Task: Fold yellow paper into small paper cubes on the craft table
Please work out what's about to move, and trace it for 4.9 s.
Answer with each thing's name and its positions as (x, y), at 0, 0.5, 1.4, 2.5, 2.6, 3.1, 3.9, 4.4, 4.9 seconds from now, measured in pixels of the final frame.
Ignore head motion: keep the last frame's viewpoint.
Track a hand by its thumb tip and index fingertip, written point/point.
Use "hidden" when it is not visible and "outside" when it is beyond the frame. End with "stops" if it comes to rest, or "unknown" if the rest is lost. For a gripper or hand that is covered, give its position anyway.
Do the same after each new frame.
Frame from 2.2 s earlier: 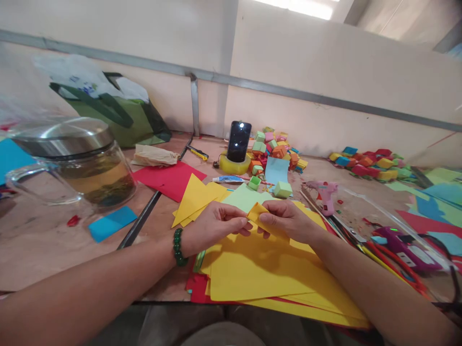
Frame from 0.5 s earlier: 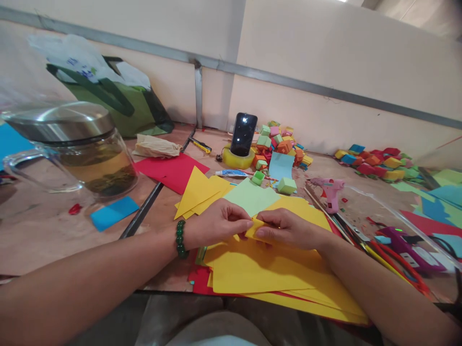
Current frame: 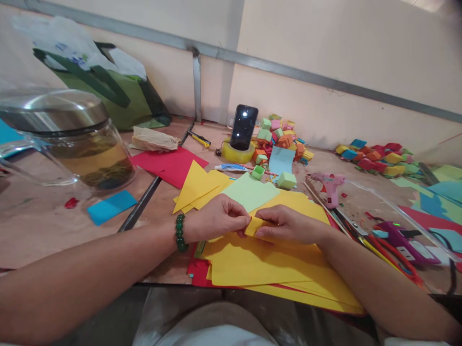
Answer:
small folded yellow paper: (254, 227) (254, 229) (252, 228) (255, 231) (259, 222) (262, 197) (258, 200) (257, 197) (265, 206)
left hand: (250, 222)/(251, 233) (250, 224)/(251, 236) (253, 219)/(244, 232) (262, 242)/(245, 243) (260, 231)/(245, 233) (262, 209)/(251, 212) (263, 209)/(246, 216) (258, 208)/(244, 214) (262, 214)/(248, 219)
right hand: (253, 235)/(263, 236) (253, 237)/(260, 241) (250, 235)/(257, 240) (255, 240)/(265, 243) (263, 231)/(264, 229) (272, 209)/(264, 203) (278, 200)/(278, 201) (296, 176)/(284, 177) (285, 191)/(282, 198)

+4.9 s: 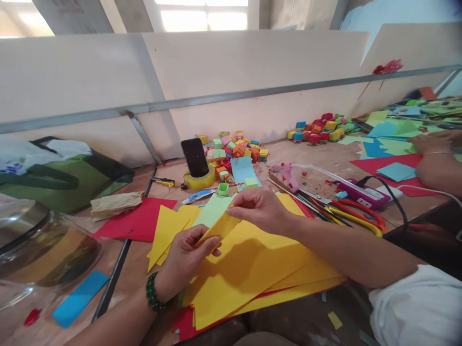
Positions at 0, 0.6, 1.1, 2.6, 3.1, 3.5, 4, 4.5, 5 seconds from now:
small folded yellow paper: (221, 229) (228, 239) (230, 238) (227, 238) (221, 249) (225, 240) (220, 252) (227, 240) (219, 252)
left hand: (223, 237)/(216, 246) (221, 249)/(225, 226) (225, 252)/(229, 248) (218, 269)/(221, 265) (214, 269)/(222, 261) (213, 271)/(225, 257) (215, 272)/(219, 265) (216, 271)/(214, 269) (216, 272)/(218, 266)
right hand: (224, 212)/(231, 215) (235, 230)/(236, 228) (239, 234)/(238, 234) (236, 232)/(252, 224) (209, 251)/(226, 245) (234, 233)/(248, 231) (210, 245)/(226, 249) (238, 229)/(251, 231) (216, 244)/(232, 246)

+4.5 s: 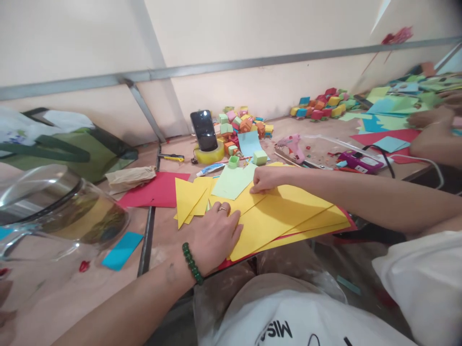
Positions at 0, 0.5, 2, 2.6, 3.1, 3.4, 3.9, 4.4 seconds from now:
small folded yellow paper: (244, 202) (238, 211) (246, 204) (251, 210) (251, 214) (251, 211) (250, 213) (248, 222)
left hand: (239, 224)/(235, 224) (239, 224)/(238, 222) (237, 219)/(239, 219) (260, 248)/(259, 236) (258, 250)/(258, 239) (257, 251)/(257, 240) (260, 254)/(257, 240) (233, 204)/(233, 191)
right hand: (252, 194)/(264, 195) (234, 206)/(248, 207) (260, 210)/(261, 203) (256, 220)/(267, 223) (251, 205)/(259, 200) (250, 203)/(259, 199) (245, 203)/(239, 194) (243, 201)/(235, 194)

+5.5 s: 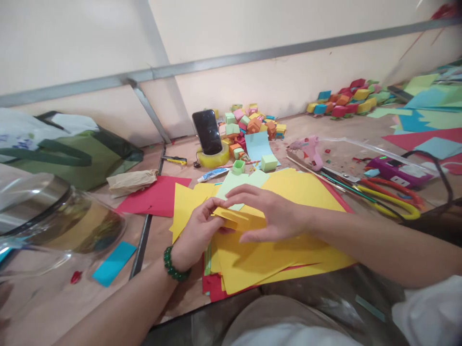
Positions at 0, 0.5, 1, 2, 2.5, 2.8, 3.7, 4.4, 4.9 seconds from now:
small folded yellow paper: (235, 220) (247, 217) (246, 212) (242, 204) (236, 209) (239, 213) (246, 215) (243, 228) (243, 218)
left hand: (233, 217)/(228, 210) (241, 234)/(246, 223) (252, 253)/(255, 239) (236, 223)/(236, 218) (236, 225)/(232, 211) (237, 225)/(233, 216) (227, 220)/(233, 230) (222, 219)/(234, 228) (222, 224)/(238, 216)
right hand: (242, 233)/(228, 209) (250, 206)/(243, 208) (260, 223)/(247, 180) (264, 197)/(266, 198) (256, 207)/(246, 199) (254, 211)/(237, 200) (269, 212)/(239, 189) (257, 216)/(250, 212) (256, 217)/(248, 207)

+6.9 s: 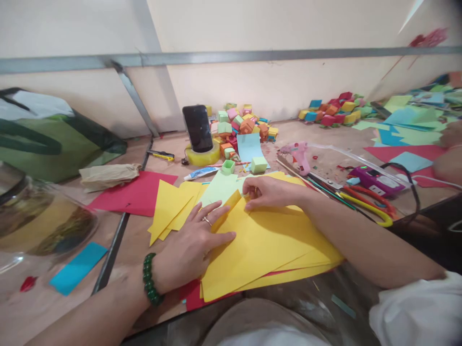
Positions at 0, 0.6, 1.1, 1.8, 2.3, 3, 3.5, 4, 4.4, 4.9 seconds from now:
small folded yellow paper: (231, 210) (229, 208) (226, 213) (202, 193) (206, 192) (207, 189) (208, 193) (208, 190) (207, 189) (210, 194)
left hand: (208, 241)/(236, 239) (213, 244)/(237, 242) (227, 228)/(227, 205) (200, 185)/(210, 185) (205, 191)/(210, 184) (206, 196)/(213, 185) (210, 196)/(214, 191) (207, 193)/(214, 189) (206, 193)/(212, 187) (206, 191)/(213, 194)
right hand: (246, 211)/(247, 197) (240, 211)/(245, 202) (234, 203)/(225, 198) (218, 197)/(208, 177) (218, 181)/(221, 159) (219, 178)/(226, 168) (217, 188)/(226, 177) (217, 182)/(220, 160) (215, 187)/(217, 170) (215, 193)/(214, 176)

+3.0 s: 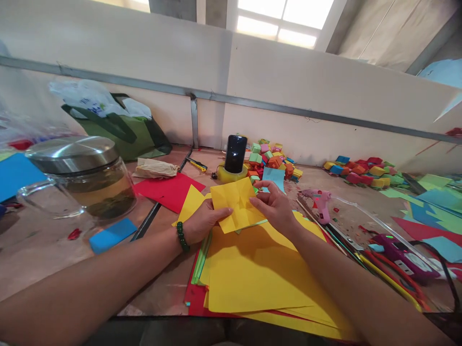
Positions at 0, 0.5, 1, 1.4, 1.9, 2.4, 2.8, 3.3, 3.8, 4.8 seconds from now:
small folded yellow paper: (237, 205) (237, 208) (238, 205) (236, 205) (239, 210) (235, 203) (245, 193) (242, 189) (242, 191) (238, 197)
left hand: (239, 210)/(242, 203) (241, 212)/(241, 208) (240, 208)/(242, 207) (238, 208)/(240, 204) (239, 206)/(239, 210) (236, 205)/(236, 197) (226, 202)/(223, 176) (238, 203)/(232, 198) (240, 205)/(236, 204) (242, 210)/(237, 215)
right hand: (250, 198)/(256, 192) (246, 206)/(255, 200) (248, 201)/(253, 184) (246, 205)/(248, 191) (243, 210)/(245, 195) unknown

